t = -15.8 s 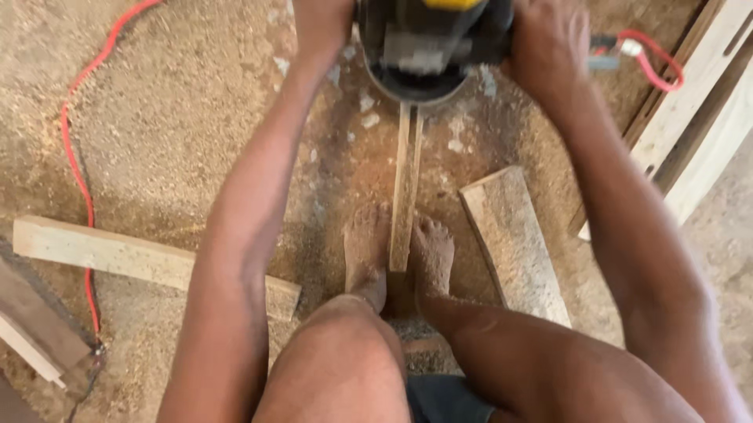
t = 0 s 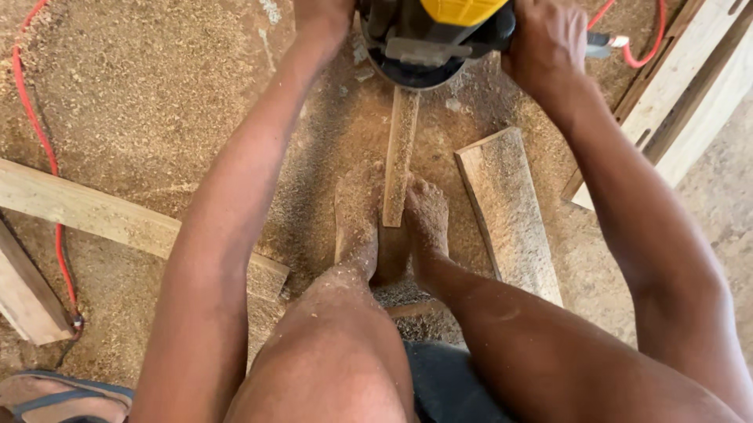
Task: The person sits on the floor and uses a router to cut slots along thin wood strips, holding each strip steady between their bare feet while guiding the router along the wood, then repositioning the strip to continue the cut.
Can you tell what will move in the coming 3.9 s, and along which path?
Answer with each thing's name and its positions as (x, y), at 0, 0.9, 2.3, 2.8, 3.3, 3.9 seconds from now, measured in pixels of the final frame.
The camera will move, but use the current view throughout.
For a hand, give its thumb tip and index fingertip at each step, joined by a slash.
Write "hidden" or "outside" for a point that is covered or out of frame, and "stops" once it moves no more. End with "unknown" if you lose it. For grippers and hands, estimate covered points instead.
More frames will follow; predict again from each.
yellow and black router: (428, 26) (432, 109) (428, 76) (430, 40) (433, 5) (418, 182)
right hand: (520, 35)/(517, 15) (491, 139)/(492, 116) (496, 101)/(494, 74) unknown

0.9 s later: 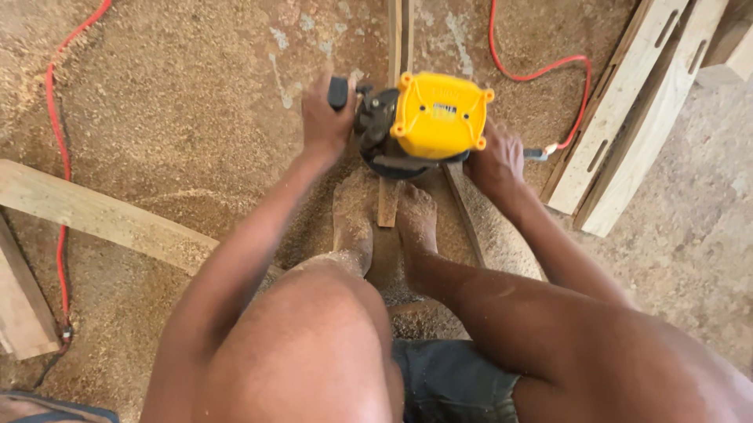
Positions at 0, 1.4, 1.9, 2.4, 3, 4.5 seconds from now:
yellow and black router: (419, 122) (414, 95) (415, 67) (416, 40) (408, 185) outside
left hand: (353, 82)/(339, 82) (352, 48)/(339, 63) unknown
right hand: (472, 150)/(471, 129) (473, 118)/(471, 95) unknown

